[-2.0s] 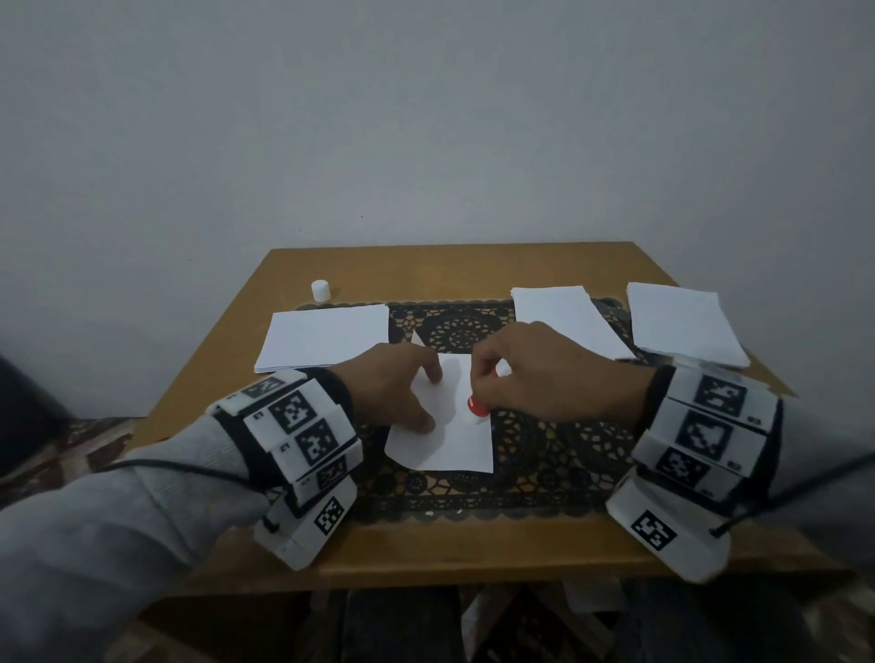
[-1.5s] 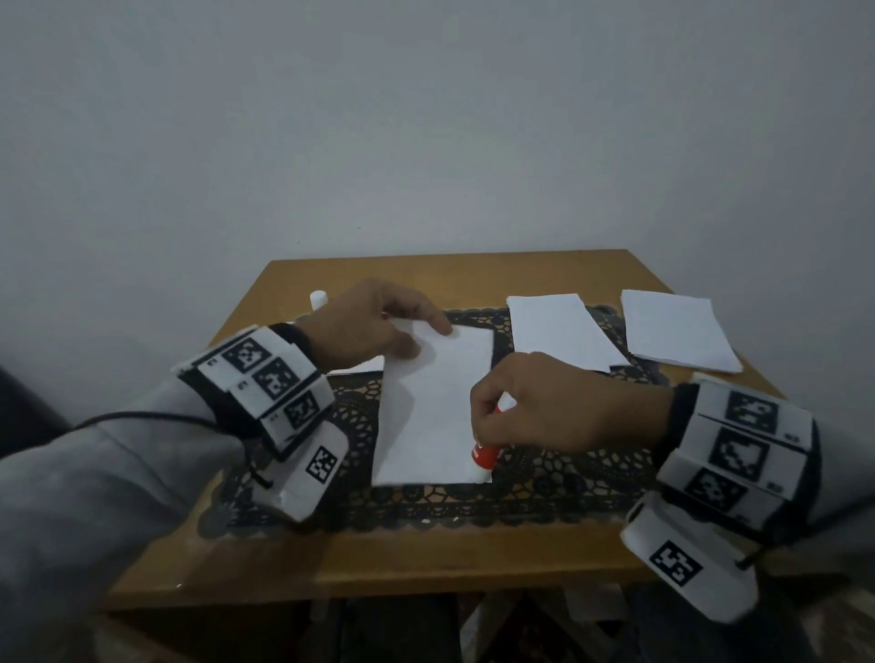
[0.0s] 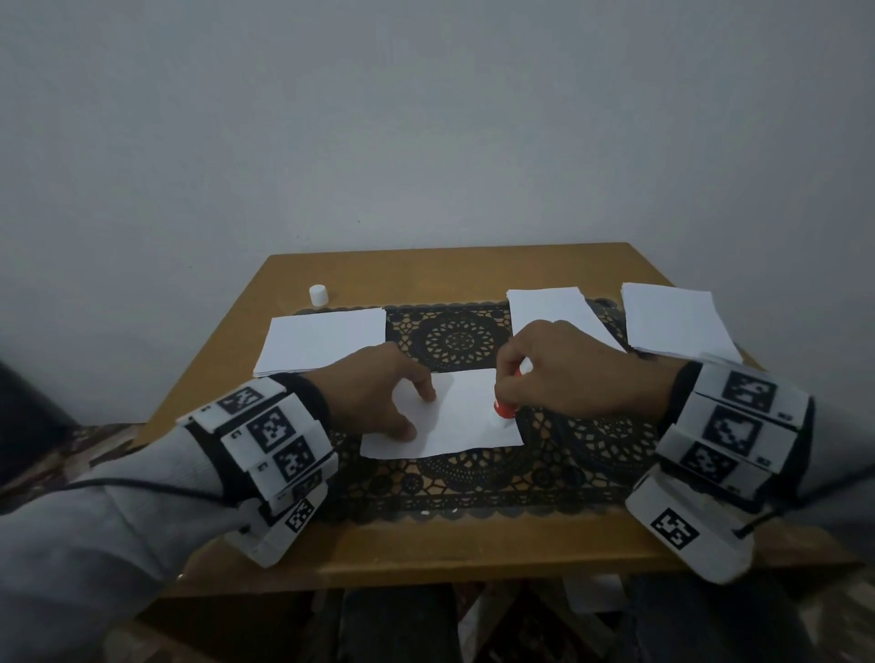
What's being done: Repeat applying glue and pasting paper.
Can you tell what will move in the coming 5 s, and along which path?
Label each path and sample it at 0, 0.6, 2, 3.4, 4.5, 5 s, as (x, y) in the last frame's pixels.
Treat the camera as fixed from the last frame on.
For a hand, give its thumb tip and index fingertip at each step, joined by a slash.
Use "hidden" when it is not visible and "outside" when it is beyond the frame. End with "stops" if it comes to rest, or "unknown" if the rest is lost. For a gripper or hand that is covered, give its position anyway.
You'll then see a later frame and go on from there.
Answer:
red and white glue stick: (507, 401) (526, 288) (471, 270) stops
white paper sheet: (443, 413) (442, 413) (440, 414) (443, 414) (442, 449) (442, 449)
white paper sheet: (675, 321) (675, 321) (675, 321) (679, 328) hidden (439, 396)
left hand: (423, 433)/(438, 395) (425, 434)/(442, 399) (424, 420)/(440, 398) (425, 420)/(446, 395) (400, 313)/(405, 337) (387, 378)/(351, 401)
right hand: (490, 388)/(500, 403) (520, 299)/(518, 307) (493, 264)/(506, 250) (670, 338)/(696, 336) (534, 279)/(541, 288) (498, 374)/(521, 382)

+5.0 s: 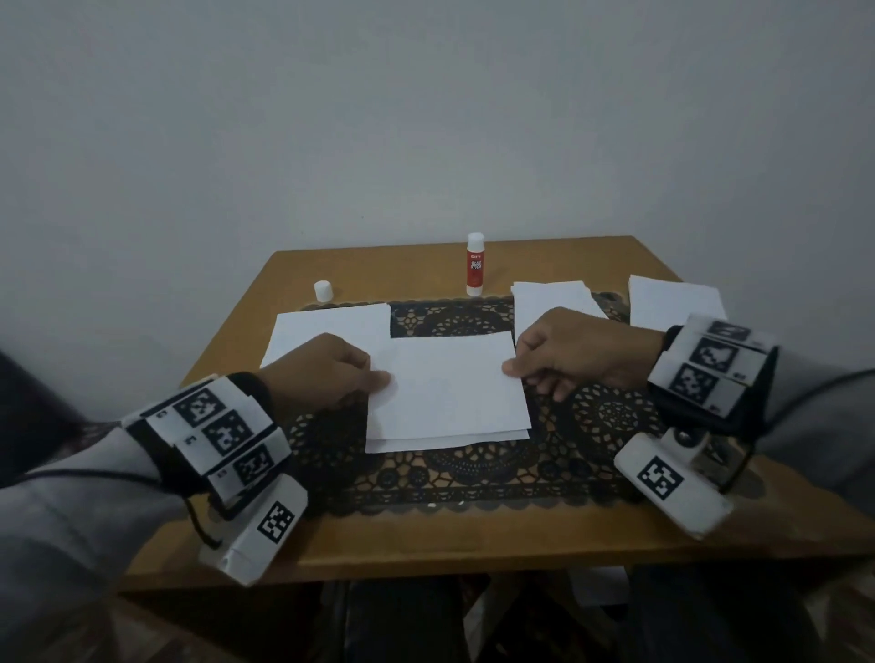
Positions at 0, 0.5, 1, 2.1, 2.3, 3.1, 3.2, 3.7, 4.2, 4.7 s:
white paper sheet: (446, 387) (443, 399) (442, 402) (436, 407) (435, 406) (439, 408) (445, 408) (438, 408) (453, 405) (456, 406)
left hand: (392, 373)/(357, 395) (389, 391)/(359, 406) (388, 398)/(352, 408) (400, 416)/(416, 371) (402, 414)/(417, 368) (400, 415)/(414, 373) (401, 416)/(415, 374) (399, 418)/(412, 375) (451, 438)/(443, 414) (469, 442)/(455, 386)
right hand: (503, 369)/(526, 376) (498, 379)/(523, 384) (496, 381)/(524, 386) (430, 455)/(435, 383) (431, 476)/(435, 388) (466, 434)/(451, 381) (473, 407)/(462, 357) (469, 445)/(442, 394) (479, 416)/(466, 362) (477, 415)/(465, 362)

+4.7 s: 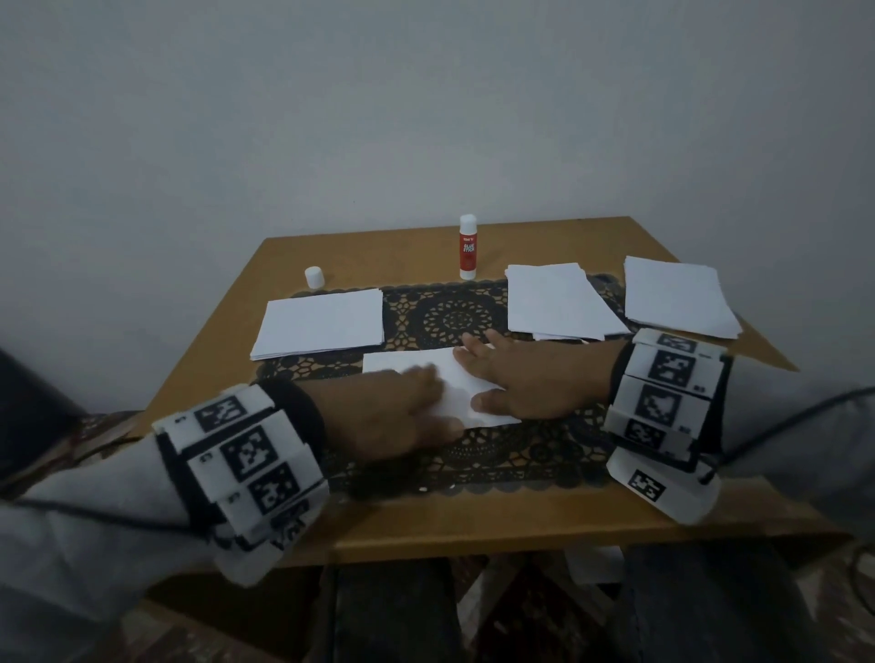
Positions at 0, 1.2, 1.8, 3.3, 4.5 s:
white paper sheet: (446, 390) (439, 389) (438, 394) (341, 313) (319, 321)
left hand: (460, 426)/(447, 371) (429, 441)/(400, 371) (435, 415)/(418, 353) (300, 301)/(305, 295) (283, 303)/(289, 295)
right hand: (470, 399)/(458, 346) (469, 398)/(462, 360) (460, 394)/(471, 350) (384, 277)/(397, 280) (447, 280)/(469, 292)

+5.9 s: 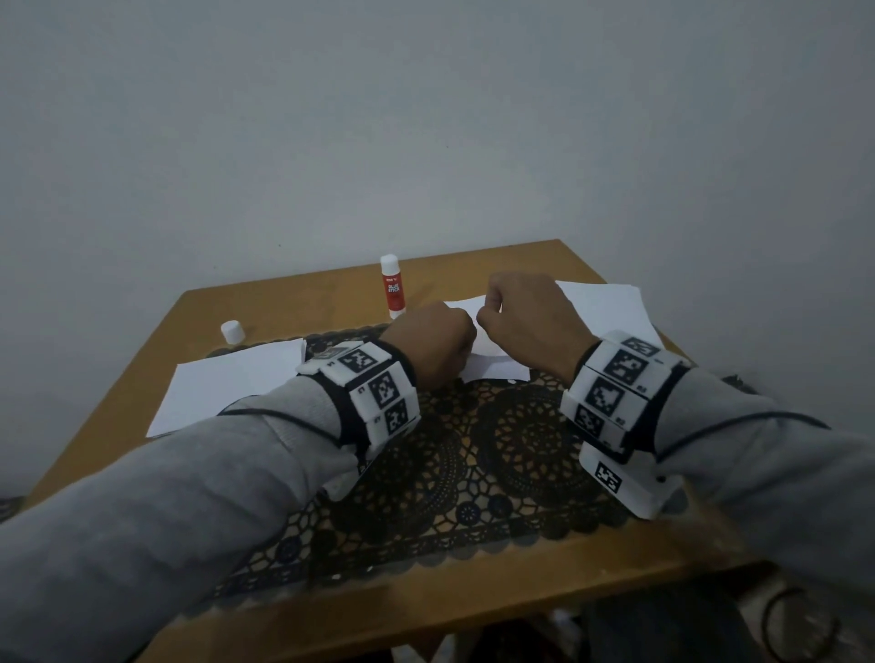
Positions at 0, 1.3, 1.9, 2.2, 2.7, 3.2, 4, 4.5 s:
red and white glue stick: (394, 287) (391, 286) (359, 303) (316, 390) (315, 411) (418, 405) (445, 375) (421, 377)
white paper sheet: (487, 342) (347, 458) (344, 490) (332, 494) (336, 494) (346, 493) (344, 490) (348, 467)
left hand: (462, 341)/(461, 352) (265, 453)/(301, 458) (309, 522)/(357, 466) (339, 587)/(369, 486) (340, 576)/(372, 484) (349, 514)/(380, 478) (355, 507)/(370, 425) (355, 441)/(367, 394)
right hand: (488, 305)/(495, 312) (378, 301)/(398, 287) (347, 315)/(367, 311) (288, 387)/(309, 386) (294, 417)/(311, 417) (393, 412)/(414, 410) (421, 355)/(444, 369) (396, 365)/(417, 373)

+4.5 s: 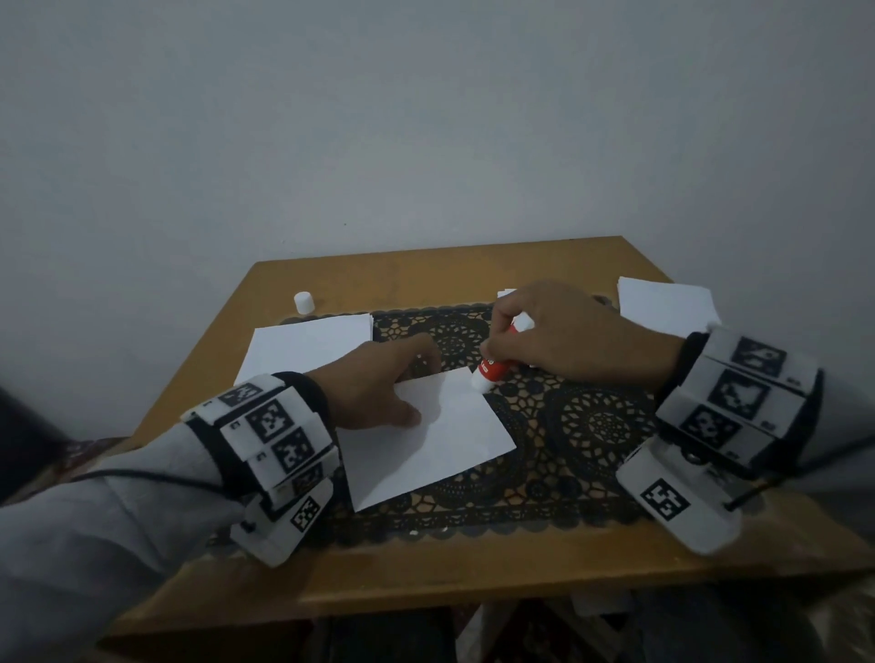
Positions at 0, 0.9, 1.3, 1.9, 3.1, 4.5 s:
red and white glue stick: (500, 355) (503, 411) (531, 397) (537, 373) (461, 352) (517, 368)
left hand: (427, 412)/(439, 369) (444, 428)/(455, 384) (440, 435)/(428, 375) (438, 421)/(447, 353) (419, 419)/(415, 388) (395, 427)/(430, 406)
right hand: (478, 342)/(496, 351) (482, 408)/(495, 417) (508, 381)/(518, 401) (521, 358)/(524, 376) (440, 343)/(453, 350) (496, 348)/(504, 365)

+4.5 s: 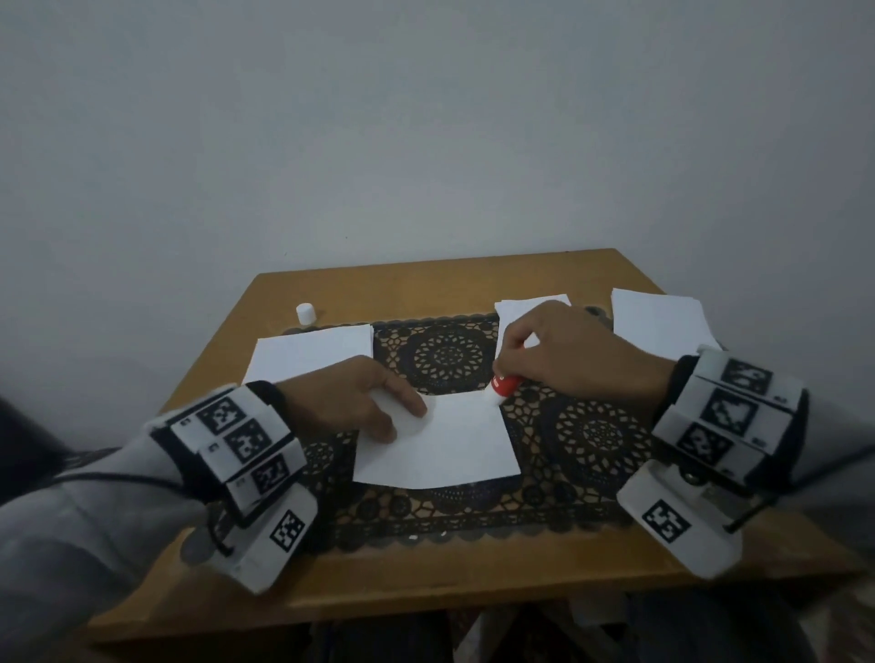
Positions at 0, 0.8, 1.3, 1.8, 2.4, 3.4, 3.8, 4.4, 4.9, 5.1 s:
red and white glue stick: (511, 376) (490, 398) (530, 379) (449, 270) (453, 279) stops
white paper sheet: (662, 323) (662, 323) (662, 323) hidden hidden (652, 322) (649, 316) (647, 309) (641, 305) (636, 266)
left hand: (395, 435)/(429, 414) (416, 445)/(436, 410) (413, 443)/(433, 420) (418, 436)/(439, 419) stops
right hand: (493, 357)/(500, 374) (478, 388)/(493, 399) (544, 382)/(542, 389) (446, 285)/(455, 272) (451, 296)/(466, 278) (657, 354)/(653, 345) (636, 345)/(651, 346) (626, 333)/(636, 337) (630, 297)/(659, 305) (641, 279)/(665, 283)

